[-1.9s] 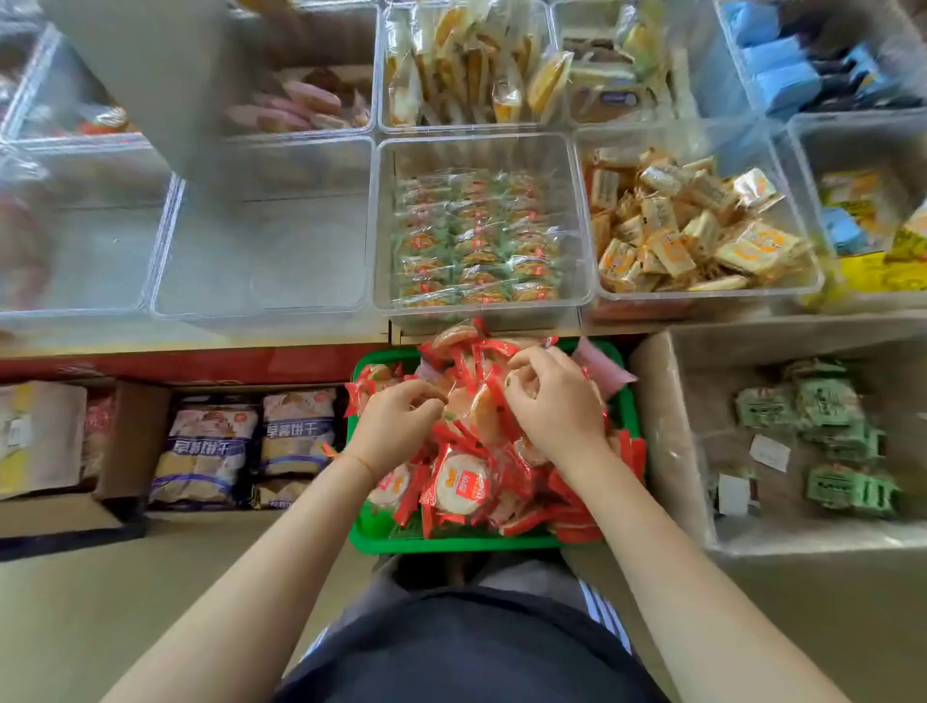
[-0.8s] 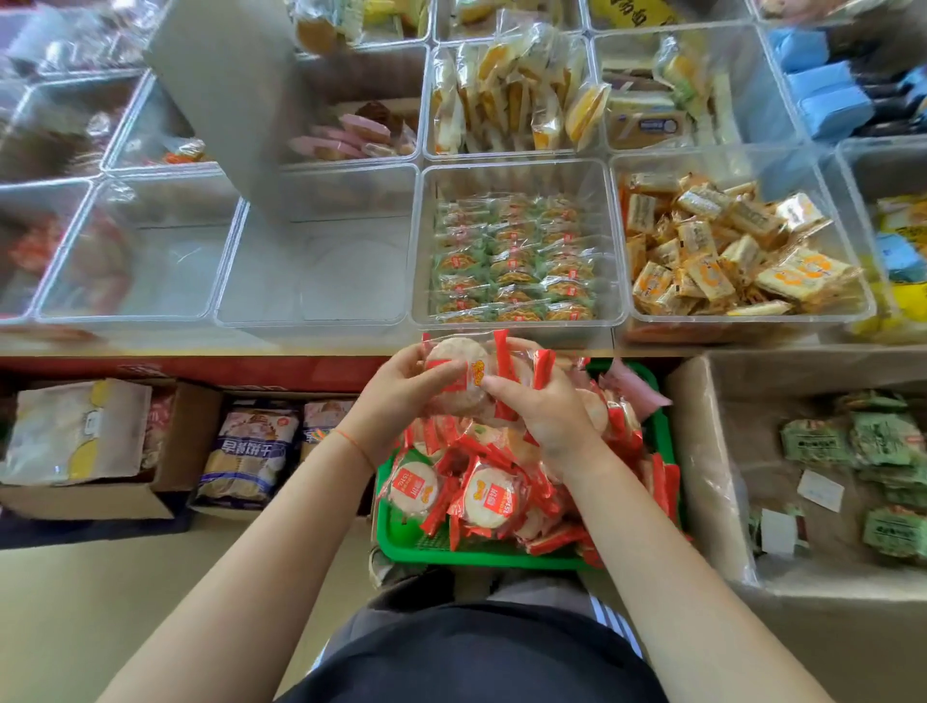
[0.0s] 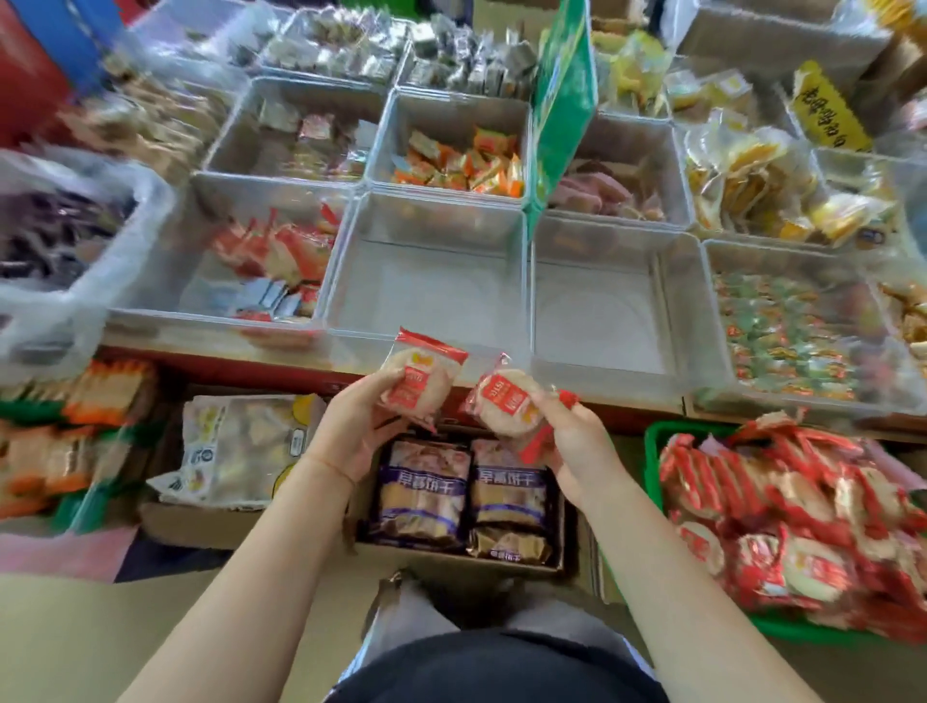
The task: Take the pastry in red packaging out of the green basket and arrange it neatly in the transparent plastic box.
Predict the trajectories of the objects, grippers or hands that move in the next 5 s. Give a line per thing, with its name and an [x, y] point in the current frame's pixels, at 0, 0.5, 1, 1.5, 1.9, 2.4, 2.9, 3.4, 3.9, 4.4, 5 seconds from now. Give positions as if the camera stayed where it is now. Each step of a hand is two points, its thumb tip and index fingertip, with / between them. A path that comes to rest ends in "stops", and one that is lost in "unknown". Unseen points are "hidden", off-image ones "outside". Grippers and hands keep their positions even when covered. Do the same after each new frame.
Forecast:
round pastry in red-edged wrapper: [422, 377] [396, 345] [383, 298] [383, 348] hidden hidden hidden [362, 348] stops
round pastry in red-edged wrapper: [508, 401] [485, 364] [498, 343] [423, 303] [381, 351] [367, 347] [376, 343] [363, 338] stops
round pastry in red-edged wrapper: hidden hidden hidden hidden hidden hidden hidden hidden hidden [845, 494] [866, 461]
left hand: [402, 375]/[411, 371] [391, 341]/[391, 329] [362, 295]/[375, 282] [383, 331]/[361, 343] [342, 329]/[337, 292] [340, 327]/[335, 288] [342, 325]/[338, 289] [507, 385]/[508, 391] [691, 506]/[695, 513] [750, 494]/[757, 507] [811, 436]/[790, 441]
right hand: [529, 389]/[520, 395] [489, 358]/[489, 350] [502, 334]/[504, 329] [417, 297]/[419, 285] [379, 331]/[372, 336] [356, 332]/[358, 334] [368, 315]/[364, 316] [551, 366]/[530, 367] [800, 494]/[792, 476] [823, 523]/[818, 491] [839, 455]/[836, 452]

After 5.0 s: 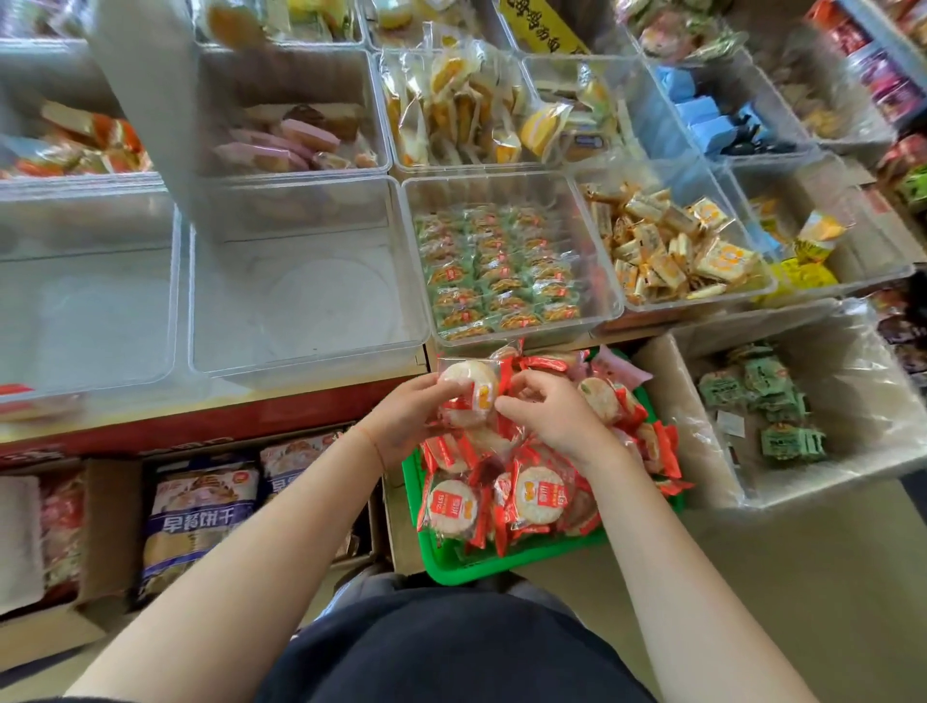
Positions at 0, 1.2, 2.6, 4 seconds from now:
round pastry in red-edged wrapper: [468, 391] [88, 455] [48, 377] hidden
round pastry in red-edged wrapper: [519, 399] [227, 432] [64, 303] hidden
left hand: [473, 385]/[476, 389] [117, 452]/[126, 411] [52, 367]/[73, 371] [11, 345]/[24, 362]
right hand: [493, 399]/[496, 396] [235, 415]/[196, 419] [74, 300]/[73, 287] [92, 368]/[77, 380]

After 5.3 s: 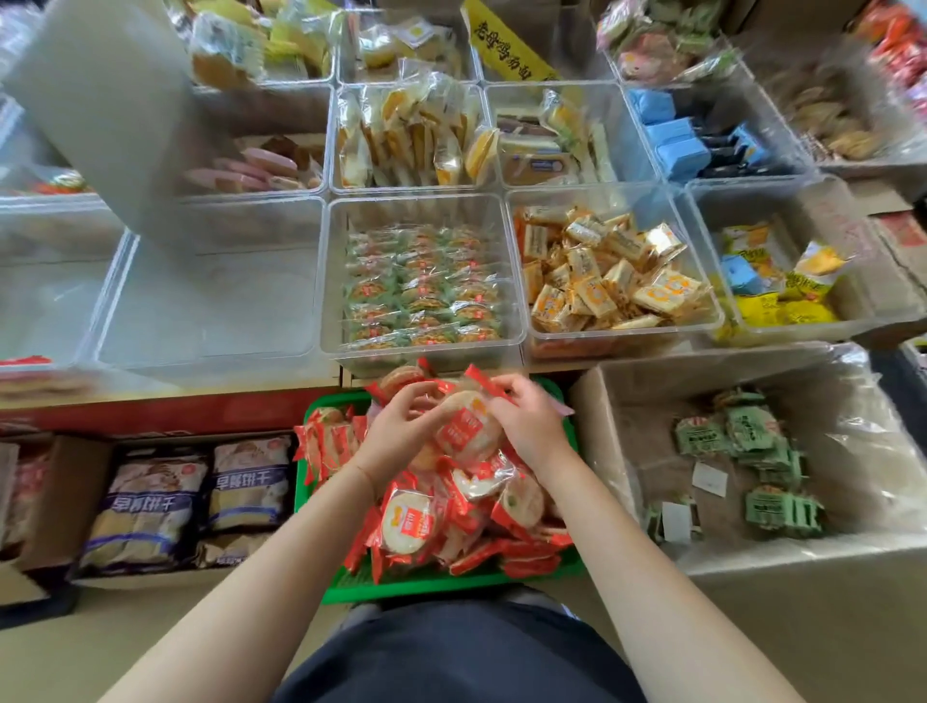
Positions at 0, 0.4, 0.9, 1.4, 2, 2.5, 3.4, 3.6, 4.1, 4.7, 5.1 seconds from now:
round pastry in red-edged wrapper: [466, 423] [398, 428] [380, 432] [381, 422] [231, 442] outside [57, 358] [50, 365] [51, 375] [26, 374] [42, 370]
round pastry in red-edged wrapper: hidden [444, 406] [441, 400] [438, 410] [298, 436] outside [61, 306] [40, 304] [74, 366] [77, 372] [59, 367]
left hand: [454, 405]/[447, 392] [383, 413]/[389, 417] [362, 415]/[375, 420] [389, 411]/[393, 403] [252, 438]/[262, 409] outside [34, 339]/[69, 342] [9, 353]/[33, 366] [34, 350]/[53, 359] [3, 354]/[24, 365] outside/[7, 349]
right hand: [485, 398]/[482, 387] [460, 399]/[452, 395] [453, 369]/[445, 363] [422, 391]/[453, 387] [284, 434]/[275, 428] outside [36, 302]/[57, 298] [27, 305]/[29, 290] [47, 352]/[74, 360] [60, 353]/[83, 369] [39, 340]/[61, 353]

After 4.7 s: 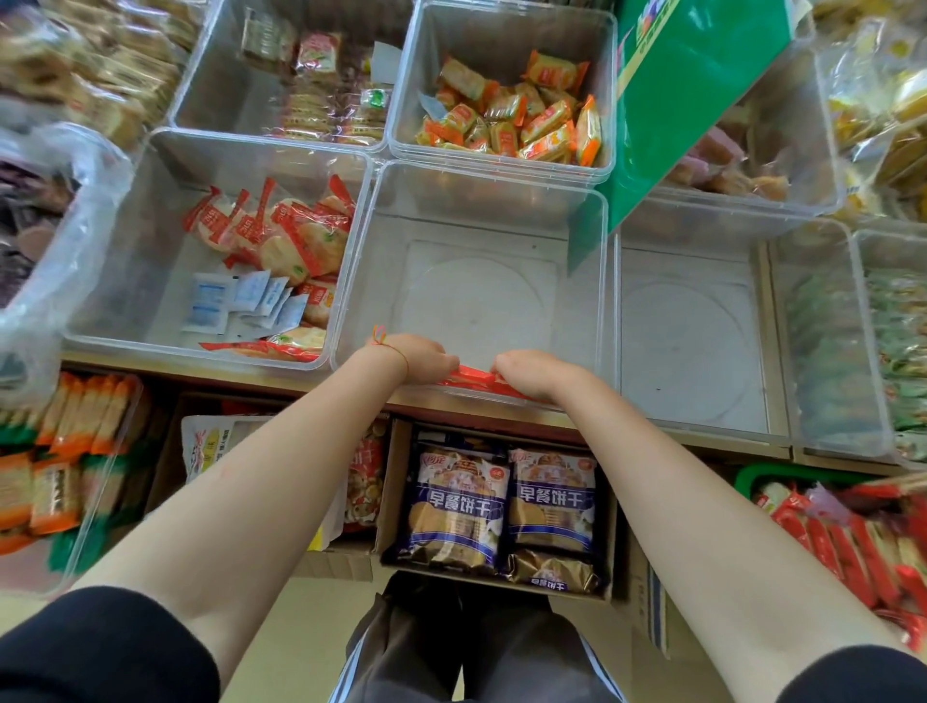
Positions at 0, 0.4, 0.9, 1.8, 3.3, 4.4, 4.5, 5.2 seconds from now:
round pastry in red-edged wrapper: [466, 384] [499, 388] [499, 388] hidden hidden hidden hidden hidden
round pastry in red-edged wrapper: [485, 378] [484, 376] [527, 396] hidden hidden hidden hidden hidden
round pastry in red-edged wrapper: hidden hidden hidden [912, 567] [827, 551] [567, 495] [554, 484] [403, 297]
round pastry in red-edged wrapper: hidden hidden hidden hidden [878, 555] [573, 435] [567, 423] [492, 316]
left hand: [454, 358]/[438, 363] [459, 353]/[451, 350] [558, 521]/[544, 523] outside [841, 555]/[819, 531] [585, 487]/[563, 454] [567, 472]/[548, 438] [405, 303]/[397, 289]
right hand: [500, 364]/[499, 380] [501, 352]/[496, 362] [605, 489]/[582, 497] outside outside [605, 476]/[613, 448] [581, 449]/[588, 438] [492, 310]/[492, 294]

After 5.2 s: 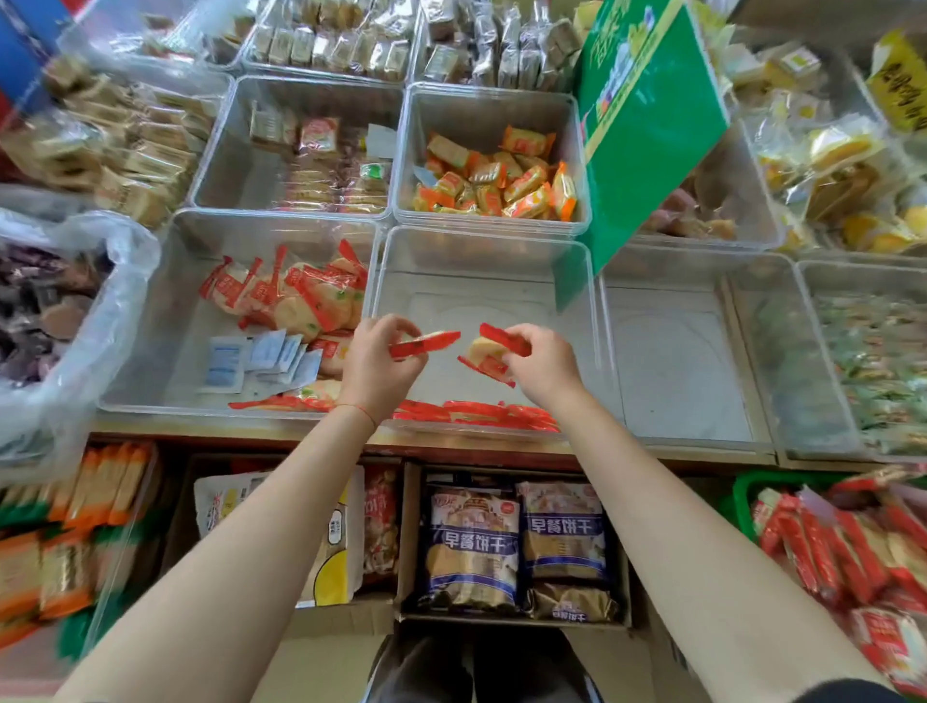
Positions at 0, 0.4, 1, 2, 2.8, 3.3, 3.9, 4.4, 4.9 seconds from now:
round pastry in red-edged wrapper: [423, 345] [429, 393] hidden [425, 399] stops
round pastry in red-edged wrapper: [495, 355] [494, 371] [432, 388] [441, 352] stops
round pastry in red-edged wrapper: [881, 637] [881, 637] [881, 637] [881, 637] [856, 624] [924, 657] outside outside [615, 642]
round pastry in red-edged wrapper: hidden hidden hidden hidden [672, 643] [672, 643] [672, 643] [672, 643] [646, 628]
left hand: [425, 350]/[417, 338] [420, 377]/[423, 379] [414, 398]/[412, 381] [652, 486]/[667, 487] [873, 669]/[865, 652] [913, 695]/[886, 676] outside outside [624, 645]/[618, 644]
right hand: [501, 350]/[499, 336] [507, 366]/[498, 352] [429, 382]/[416, 384] [711, 512]/[688, 510] [910, 647]/outside outside outside outside [655, 640]/[650, 622]

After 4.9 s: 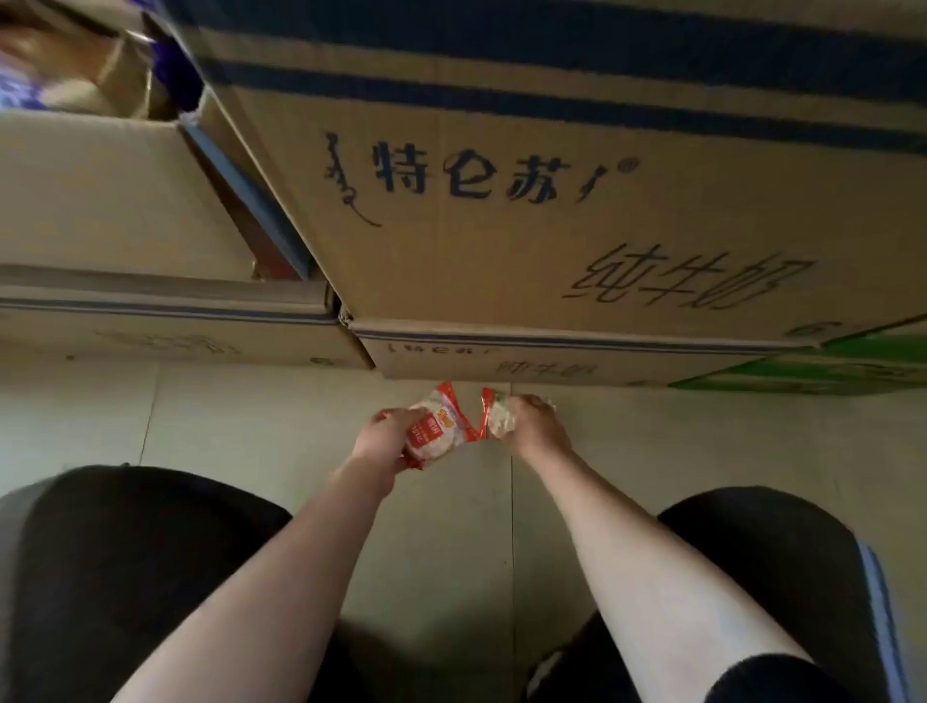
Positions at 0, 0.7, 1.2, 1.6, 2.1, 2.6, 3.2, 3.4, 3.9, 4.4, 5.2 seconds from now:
round pastry in red-edged wrapper: [501, 415] [485, 448] [493, 426] hidden hidden hidden hidden hidden hidden hidden hidden
left hand: [427, 414]/[420, 416] [416, 428]/[408, 432] [414, 420]/[399, 422] [40, 587]/[179, 416] unknown
right hand: [512, 429]/[511, 407] [494, 451]/[507, 425] [484, 431]/[493, 433] unknown

